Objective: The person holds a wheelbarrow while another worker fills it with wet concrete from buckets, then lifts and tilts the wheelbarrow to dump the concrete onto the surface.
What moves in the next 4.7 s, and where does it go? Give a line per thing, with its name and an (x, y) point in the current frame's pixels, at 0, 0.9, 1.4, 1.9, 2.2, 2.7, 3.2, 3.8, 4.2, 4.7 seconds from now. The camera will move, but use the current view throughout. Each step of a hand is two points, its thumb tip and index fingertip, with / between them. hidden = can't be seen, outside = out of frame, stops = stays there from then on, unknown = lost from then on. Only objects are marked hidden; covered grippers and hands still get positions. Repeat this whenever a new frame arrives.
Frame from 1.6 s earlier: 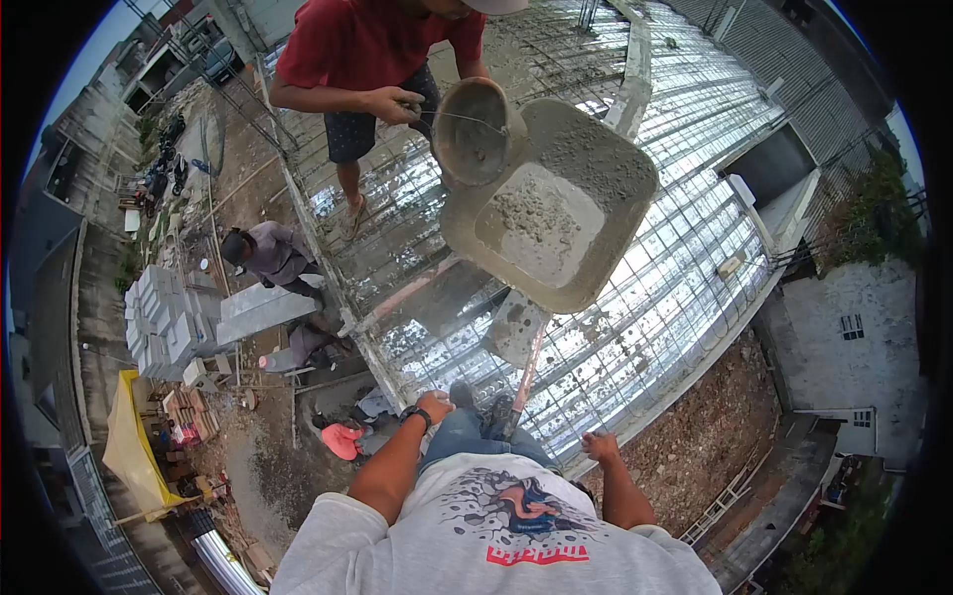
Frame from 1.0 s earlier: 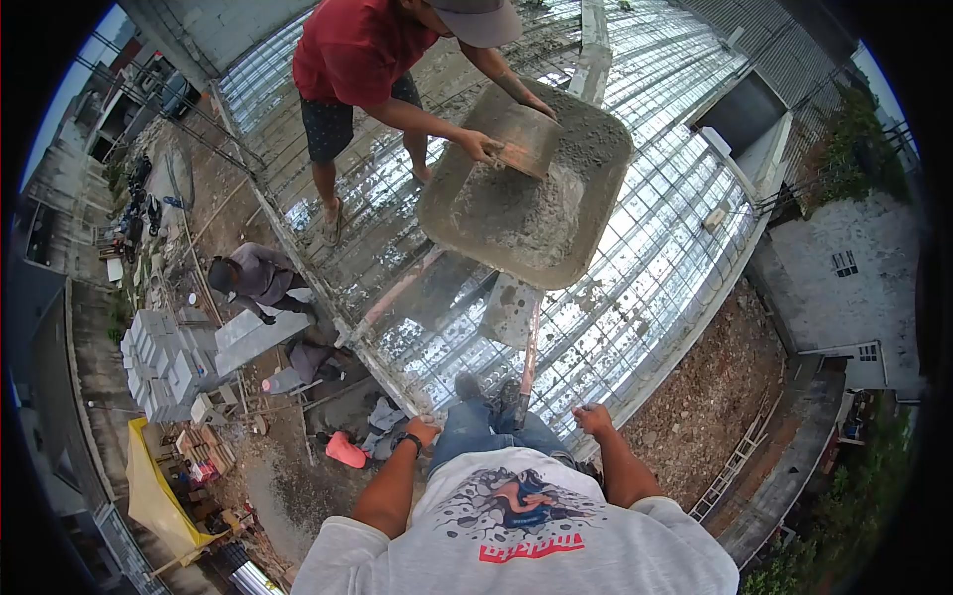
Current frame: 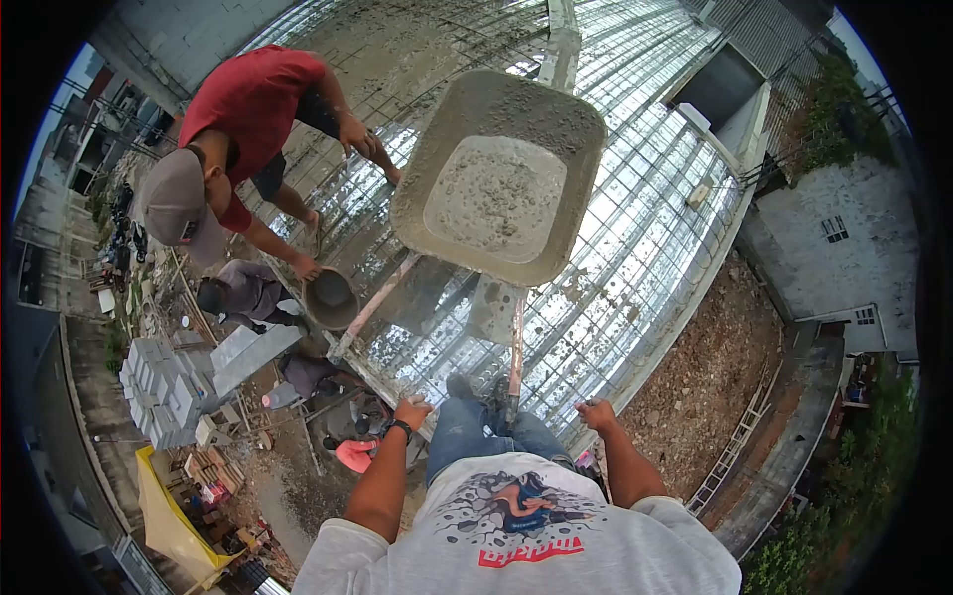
left hand: (433, 407)/(424, 400) (379, 383)/(374, 375) (394, 464)/(392, 465) (379, 424)/(379, 421) (381, 432)/(379, 428) (384, 432)/(379, 431) (418, 355)/(412, 350) (445, 418)/(435, 409) (413, 412)/(405, 405) (363, 350)/(360, 347)
right hand: (577, 405)/(581, 409) (642, 384)/(649, 388) (584, 332)/(594, 331) (596, 354)/(608, 357) (603, 360)/(614, 362) (613, 383)/(618, 386) (618, 439)/(620, 443) (612, 458)/(612, 461) (614, 426)/(615, 427) (555, 436)/(557, 439)

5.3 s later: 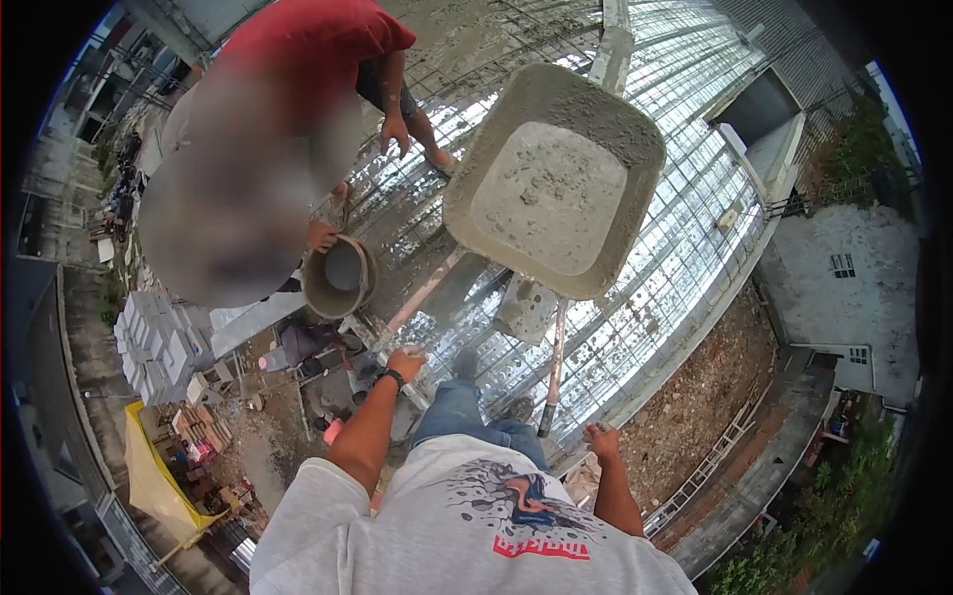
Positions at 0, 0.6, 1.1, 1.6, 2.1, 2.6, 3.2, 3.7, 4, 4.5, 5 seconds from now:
left hand: (425, 359)/(415, 351) (431, 478)/(423, 477) (412, 439)/(404, 437) (407, 438)/(396, 435) (421, 468)/(412, 467) (425, 471)/(417, 470) (415, 453)/(408, 450) (410, 443)/(401, 438) (417, 433)/(409, 426) (426, 433)/(422, 432) (436, 478)/(438, 484)
right hand: (587, 423)/(588, 423) (608, 385)/(610, 383) (597, 403)/(598, 402) (602, 413)/(605, 414) (588, 375)/(590, 376) (583, 395)/(586, 392) (589, 405)/(589, 406) (590, 423)/(593, 425) (591, 442)/(593, 443) (604, 442)/(605, 440) (601, 394)/(604, 394)

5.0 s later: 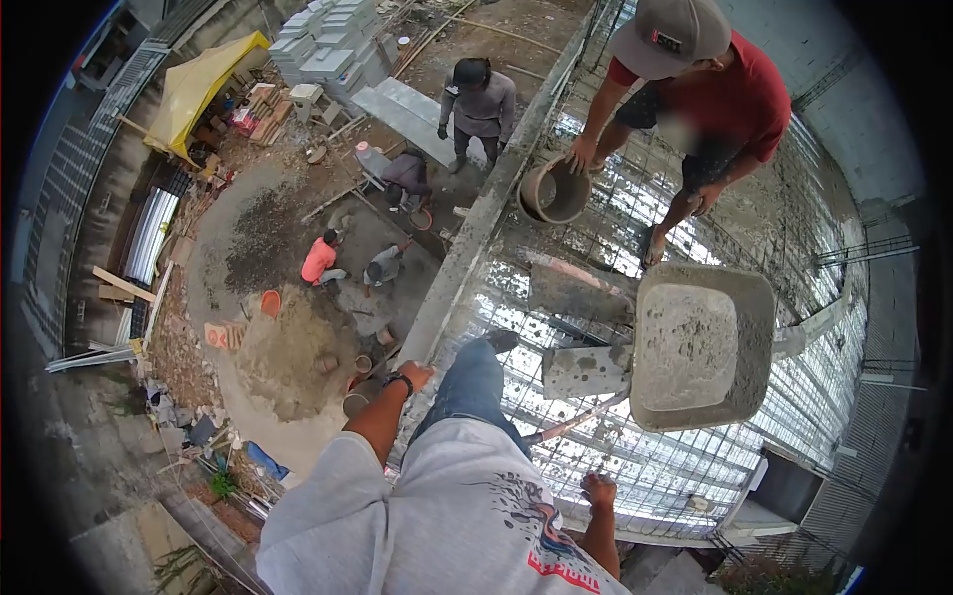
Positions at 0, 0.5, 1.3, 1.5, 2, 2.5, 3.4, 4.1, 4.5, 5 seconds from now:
left hand: (437, 369)/(422, 374) (426, 372)/(415, 370) (451, 357)/(443, 350) (458, 346)/(452, 340) (491, 342)/(484, 334) (488, 333)/(479, 320) (501, 326)/(492, 322) (500, 337)/(492, 332) stops
right hand: (591, 473)/(589, 475) (580, 448)/(579, 450) (562, 471)/(561, 477) (560, 474)/(558, 481) (544, 485)/(544, 487) (550, 470)/(546, 470) (537, 465)/(525, 472) (543, 475)/(536, 482) (534, 469)/(527, 478) (532, 468)/(528, 473)

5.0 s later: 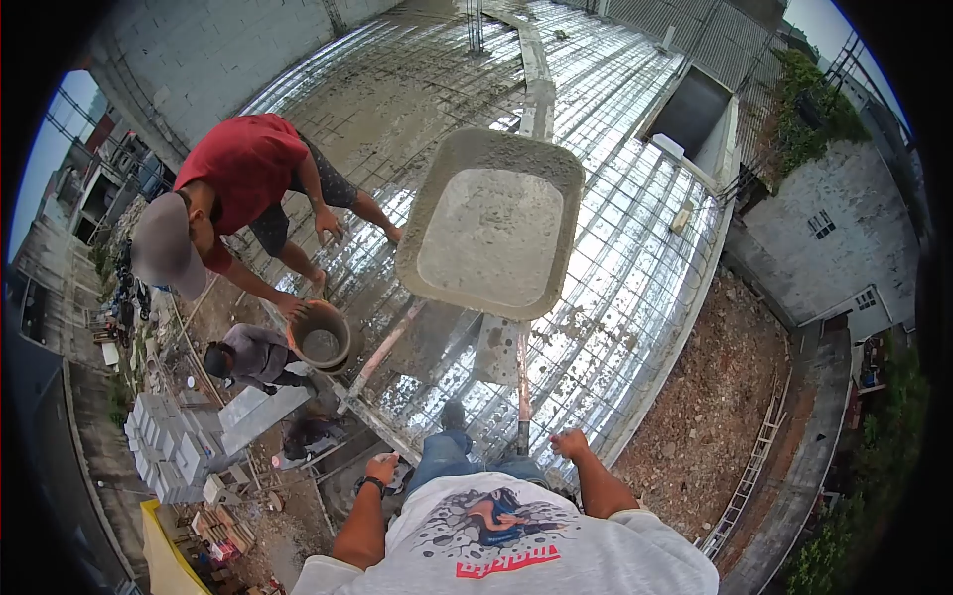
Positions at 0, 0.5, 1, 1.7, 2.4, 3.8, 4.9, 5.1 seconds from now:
left hand: (397, 454)/(396, 457) (397, 446)/(397, 452) (394, 444)/(390, 452) (376, 412)/(368, 417) (391, 438)/(382, 444) (404, 468)/(399, 474) (405, 455)/(401, 465) (407, 453)/(403, 462)
right hand: (548, 439)/(554, 442) (547, 436)/(555, 445) (536, 431)/(546, 439) (518, 418)/(531, 426) (527, 398)/(530, 401) (551, 420)/(553, 423) (555, 423)/(558, 430) (558, 431)/(563, 435)

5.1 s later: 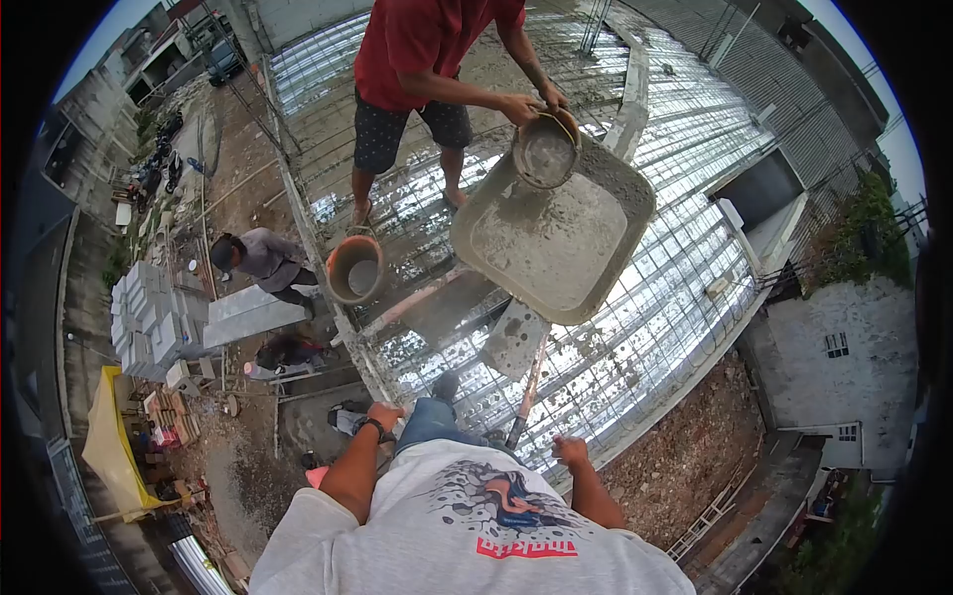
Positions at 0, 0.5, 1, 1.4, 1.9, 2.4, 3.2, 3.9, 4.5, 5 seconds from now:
concrete-coated wheelbarrow: (548, 238) (548, 238) (548, 238) (548, 238) (548, 238) (548, 238) (548, 238) (569, 201) (604, 152) (628, 124)
left hand: (404, 410)/(396, 418) (404, 412)/(393, 419) (402, 414)/(392, 423) (404, 421)/(396, 426) (405, 428)/(400, 434) (401, 457)/(400, 458) (388, 333)/(369, 330) (400, 281)/(387, 286) (467, 183)/(461, 187) (536, 140)/(530, 147)
right hand: (553, 439)/(555, 444) (546, 453)/(553, 454) (541, 453)/(548, 452) (552, 447)/(554, 451) (552, 443)/(553, 447) (550, 426)/(551, 429) (507, 419)/(510, 429) (532, 383)/(537, 394) (594, 262)/(601, 279) (642, 202)/(648, 214)

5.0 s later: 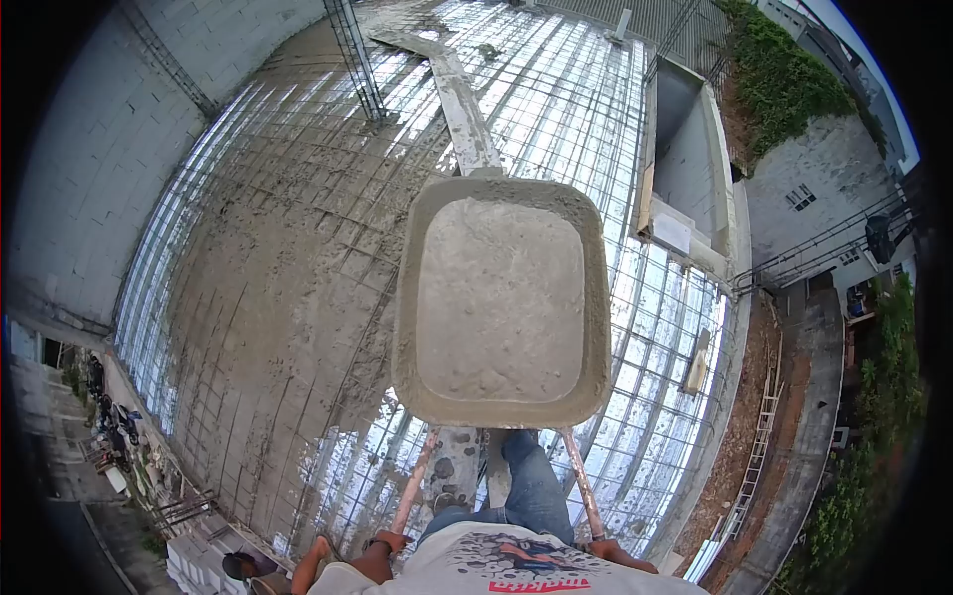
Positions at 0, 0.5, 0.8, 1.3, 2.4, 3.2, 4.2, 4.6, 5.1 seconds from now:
concrete-coated wheelbarrow: (500, 305) (501, 188) (487, 133) (468, 74) (435, 22) outside outside stops
left hand: (415, 545)/(414, 543) (458, 404)/(450, 415) (451, 304)/(443, 311) (443, 139)/(438, 151) (416, 36)/(412, 42) (397, 3)/(392, 5) outside outside outside
right hand: (581, 547)/(592, 550) (636, 360)/(651, 368) (620, 245)/(634, 252) (574, 120)/(587, 123) (498, 22)/(507, 23) outside outside outside outside

